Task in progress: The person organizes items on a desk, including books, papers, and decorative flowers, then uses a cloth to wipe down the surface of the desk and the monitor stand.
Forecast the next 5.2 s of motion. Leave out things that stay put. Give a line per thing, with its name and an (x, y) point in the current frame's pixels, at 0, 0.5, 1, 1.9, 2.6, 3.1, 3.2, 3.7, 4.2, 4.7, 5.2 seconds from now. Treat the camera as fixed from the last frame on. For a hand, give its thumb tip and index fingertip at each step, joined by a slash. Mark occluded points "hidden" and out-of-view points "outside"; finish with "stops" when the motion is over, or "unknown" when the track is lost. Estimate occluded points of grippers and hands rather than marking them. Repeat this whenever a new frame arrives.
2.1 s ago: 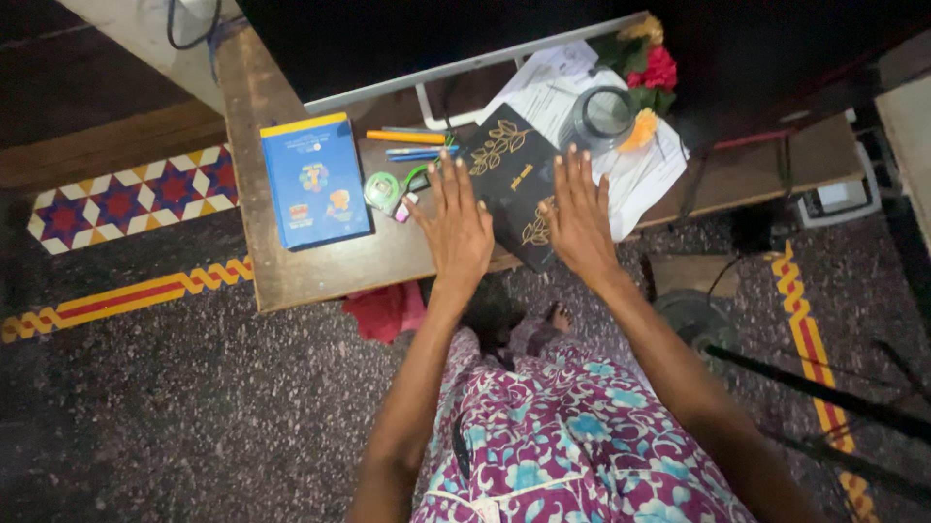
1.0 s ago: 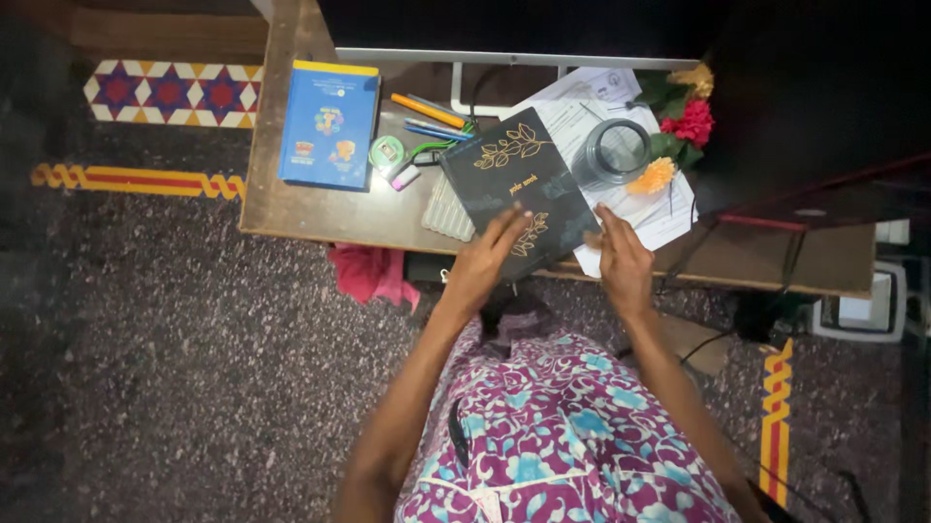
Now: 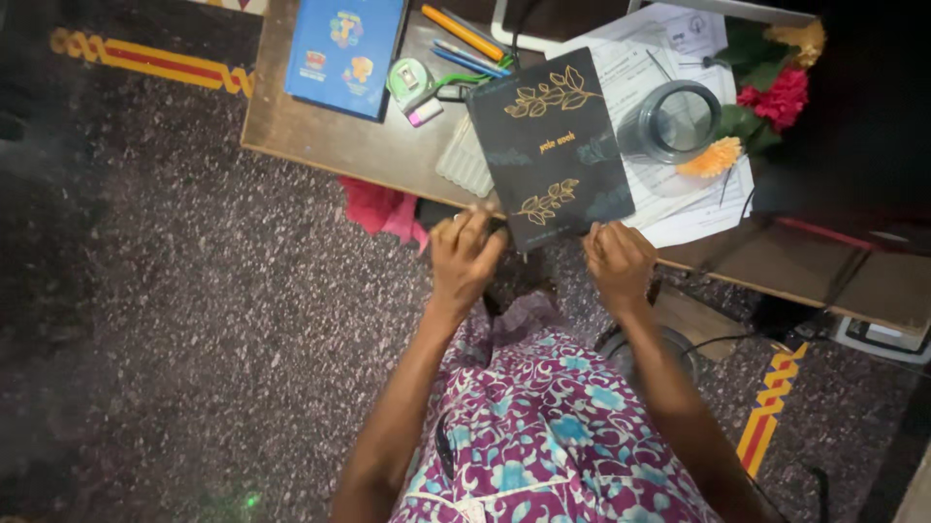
black notebook with gold leaves: (553, 148) (553, 148) (570, 156) (545, 158) (519, 152) (507, 140) (504, 134) (494, 110) (491, 91) (455, 93) (455, 93)
grey translucent jar: (669, 123) (669, 123) (669, 123) (669, 123) (669, 123) (669, 123) (669, 123) (669, 123) (669, 123) (645, 103) (551, 142)
left hand: (491, 239)/(499, 232) (500, 225)/(513, 180) (517, 185)/(520, 156) (519, 227)/(507, 216) (485, 213)/(480, 191) (461, 175)/(458, 176) (455, 174)/(456, 174) (444, 137)/(444, 137) (447, 150)/(429, 113) (531, 203)/(531, 163) (550, 230)/(544, 204)
right hand: (590, 226)/(603, 246) (593, 228)/(603, 199) (608, 228)/(628, 203) (622, 216)/(629, 219) (584, 226)/(588, 201) (567, 229)/(581, 200) (564, 225)/(576, 197) (587, 221)/(588, 204) (689, 217)/(739, 190) (635, 200)/(661, 186) (573, 227)/(604, 187)

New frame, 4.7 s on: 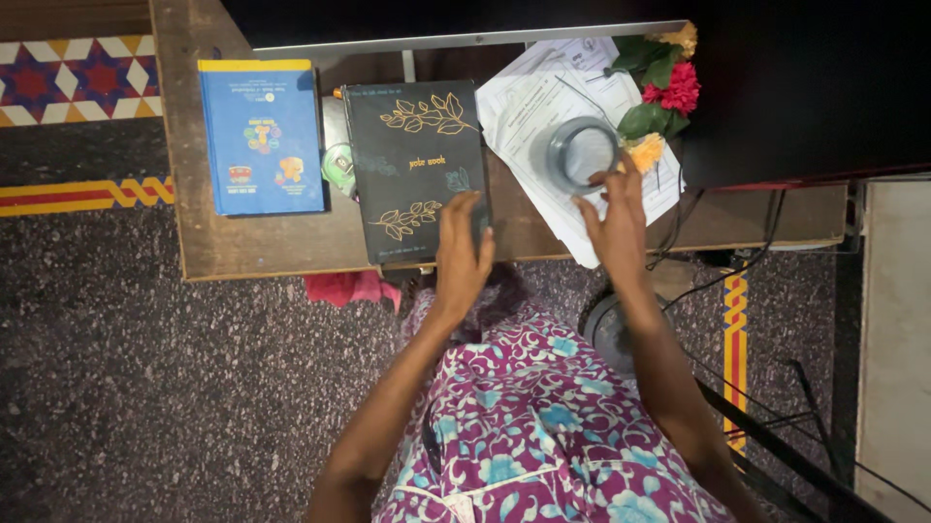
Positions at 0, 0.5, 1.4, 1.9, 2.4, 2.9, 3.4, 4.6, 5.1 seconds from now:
black notebook with gold leaves: (417, 171) (417, 171) (417, 171) (371, 182) (385, 189) (447, 203) (496, 232) (352, 238) (236, 232)
grey translucent jar: (577, 155) (507, 209) (493, 205) (474, 210) (564, 168) (578, 165) stops
clear plastic case: (384, 218) (384, 218) (384, 218) (384, 218) (384, 218) (384, 218) (384, 218) (435, 185) (462, 180)
left hand: (486, 230)/(475, 194) (510, 248)/(498, 227) (511, 244)/(492, 205) (364, 242)/(318, 231) (385, 240)/(382, 233) (427, 257)/(421, 236) (426, 245)/(427, 241) (323, 258)/(313, 241) (210, 270)/(209, 249)
right hand: (576, 198)/(595, 180) (531, 240)/(547, 196) (538, 207)/(549, 166) (504, 242)/(509, 213) (573, 195)/(594, 183) (549, 215)/(550, 188) (569, 241)/(569, 220) (459, 232)/(459, 202) (500, 240)/(468, 211)

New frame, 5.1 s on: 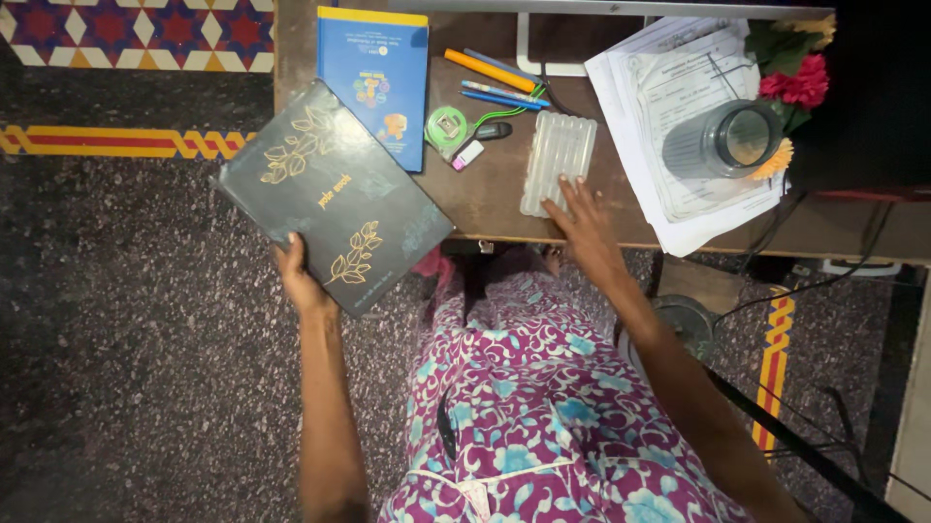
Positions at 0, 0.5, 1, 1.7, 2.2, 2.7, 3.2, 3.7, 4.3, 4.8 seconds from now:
black notebook with gold leaves: (333, 198) (425, 218) (489, 209) (509, 207) (506, 203) (518, 190) (502, 200) (470, 201) (419, 152) (413, 156)
blue book with yellow stripe: (375, 80) (375, 80) (375, 80) (358, 114) (348, 131) (350, 133) (364, 140) (307, 161) (343, 157) (346, 150)
left hand: (292, 233)/(289, 213) (377, 238)/(368, 224) (370, 172)/(334, 166) (374, 150)/(325, 146) (423, 151)/(403, 116) (402, 162)/(371, 132) (381, 172)/(309, 165) (304, 203)/(292, 201) (324, 200)/(313, 182) (334, 201)/(310, 181)
right hand: (572, 230)/(544, 198) (517, 223)/(513, 198) (546, 236)/(549, 201) (565, 235)/(570, 203) (566, 231)/(571, 203) (579, 218)/(582, 187) (565, 218)/(564, 188) (532, 219)/(541, 188) (436, 185)/(441, 152) (431, 190)/(438, 145)

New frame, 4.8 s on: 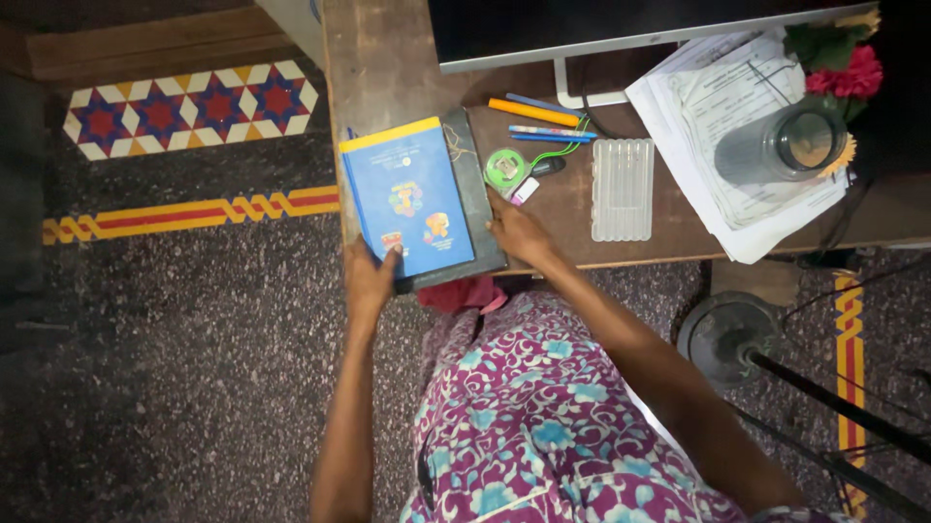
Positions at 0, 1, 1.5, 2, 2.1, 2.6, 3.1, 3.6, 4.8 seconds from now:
black notebook with gold leaves: (470, 196) (499, 188) (499, 188) (499, 188) (499, 188) (499, 188) (499, 188) (499, 188) hidden
blue book with yellow stripe: (407, 200) (429, 199) (429, 199) (429, 199) (429, 199) (429, 199) (429, 199) hidden hidden
grey translucent jar: (783, 144) (783, 144) (814, 143) (800, 143) (799, 140) (792, 129) (783, 132) stops
stack of printed papers: (735, 142) (735, 142) (735, 142) (744, 124) (730, 124) (633, 167) (565, 205) (409, 258) (407, 228)
green tape measure: (505, 169) (505, 169) (505, 169) (505, 169) (505, 169) (505, 169) (505, 169) (505, 169) (500, 188)
clear plastic case: (623, 189) (618, 199) (614, 214) stops
left hand: (397, 248)/(373, 233) (575, 265)/(564, 212) (684, 191)/(646, 183) (714, 143)/(690, 126) (709, 149)/(686, 138) (599, 194)/(587, 188) (517, 256)/(511, 238) (357, 276)/(331, 249) (491, 243)/(479, 210)
right hand: (486, 223)/(487, 180) (609, 248)/(618, 195) (787, 182)/(847, 141) (793, 182)/(826, 167) (790, 179)/(822, 160) (777, 166)/(814, 147) (718, 208)/(744, 158) (495, 270)/(488, 224) (505, 213)/(490, 166)

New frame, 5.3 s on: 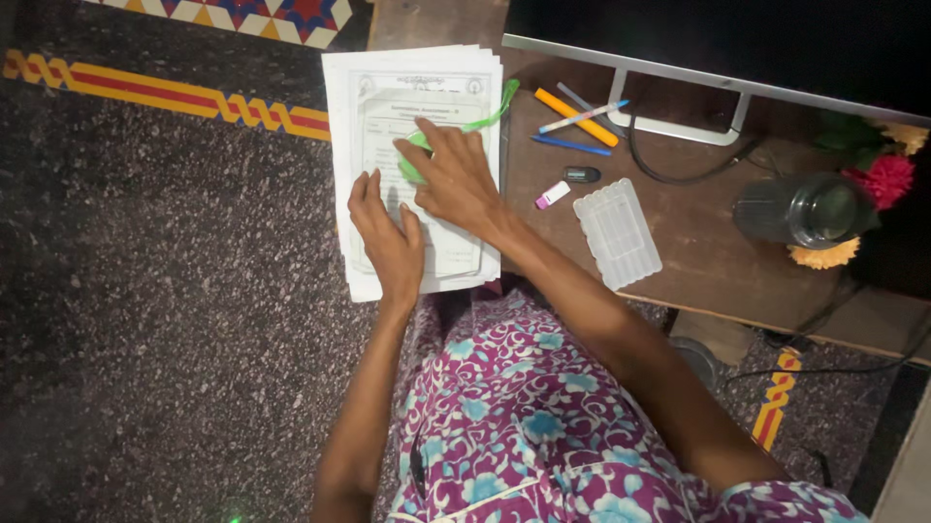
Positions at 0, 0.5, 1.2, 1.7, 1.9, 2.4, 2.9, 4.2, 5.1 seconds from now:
green tape measure: (415, 157) (431, 171) stops
white and pink USB stick: (553, 195) (560, 191) (537, 195) hidden hidden hidden hidden (409, 232) (409, 232)
black USB stick: (582, 174) (582, 177) (584, 171) (539, 190) (456, 211) (443, 228) stops
orange pen: (576, 118) (576, 118) (576, 118) (576, 118) (576, 118) (576, 118) (576, 118) (609, 177) (389, 150)
blue pen: (572, 145) (572, 145) (572, 145) (572, 145) (572, 145) (572, 145) (572, 145) hidden (403, 155)
white and light blue pen: (583, 116) (583, 116) (583, 116) (583, 116) (583, 116) (583, 116) (563, 49) (615, 233) (415, 121)
left hand: (403, 208)/(375, 173) (540, 229)/(551, 198) (521, 220)/(525, 195) (446, 217)/(444, 184) (445, 217)/(439, 180) (441, 219)/(428, 179) (433, 207)/(421, 170) (579, 178)/(575, 176) (397, 175)/(388, 174)
right hand: (421, 190)/(399, 139) (576, 175)/(578, 151) (587, 183)/(590, 171) (540, 196)/(537, 181) (470, 233)/(462, 223) (576, 63)/(593, 34) (592, 69)/(586, 48) (605, 252)/(619, 235) (437, 127)/(421, 115)

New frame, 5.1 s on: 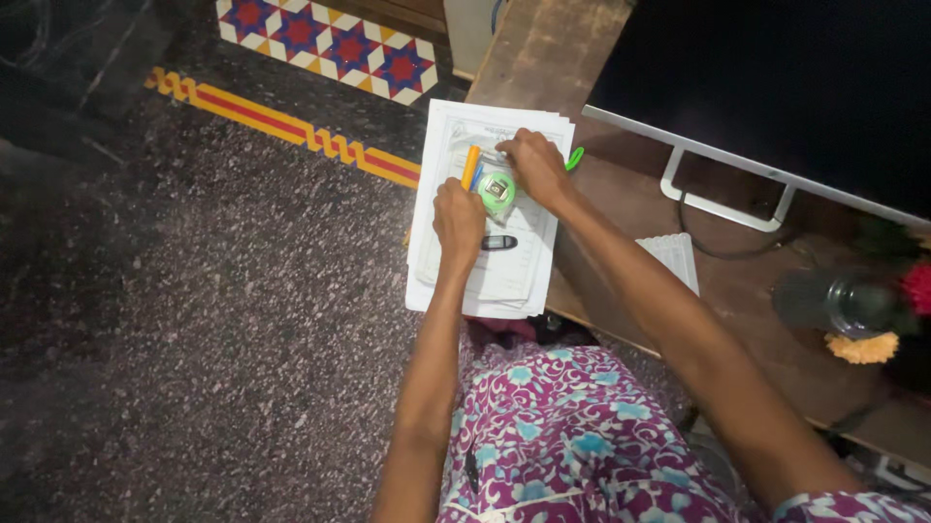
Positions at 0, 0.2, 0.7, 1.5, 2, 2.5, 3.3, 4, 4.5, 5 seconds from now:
grey translucent jar: (835, 302) (835, 302) (835, 302) (835, 302) (835, 302) (835, 302) (706, 308) (629, 266) (619, 265) (622, 274)
orange pen: (470, 169) (478, 168) (460, 190) stops
blue pen: (479, 176) (486, 174) (463, 218) stops
white and light blue pen: (495, 150) (499, 155) (518, 168) stops
clear plastic case: (669, 261) (669, 261) (667, 269) (490, 272) (485, 288) stops
red and yellow artificial flowers: (908, 293) (908, 293) (908, 293) (908, 293) (908, 293) (908, 293) (908, 293) (793, 324) (843, 297) (783, 322)
left hand: (469, 193)/(461, 191) (474, 189)/(461, 173) (444, 203)/(437, 174) (438, 180)/(440, 158) (455, 198)/(461, 166) (589, 284)/(607, 252) (744, 353)/(748, 332) (678, 313)/(664, 297) (660, 309)/(650, 287) (652, 319)/(639, 303)
right hand: (511, 158)/(499, 147) (519, 167)/(506, 153) (632, 293)/(678, 248) (490, 306)/(460, 263) (494, 323)/(481, 277) (749, 334)/(800, 312) (780, 359)/(810, 331) (810, 348)/(814, 309) (834, 306)/(853, 271) (771, 331)/(782, 296)

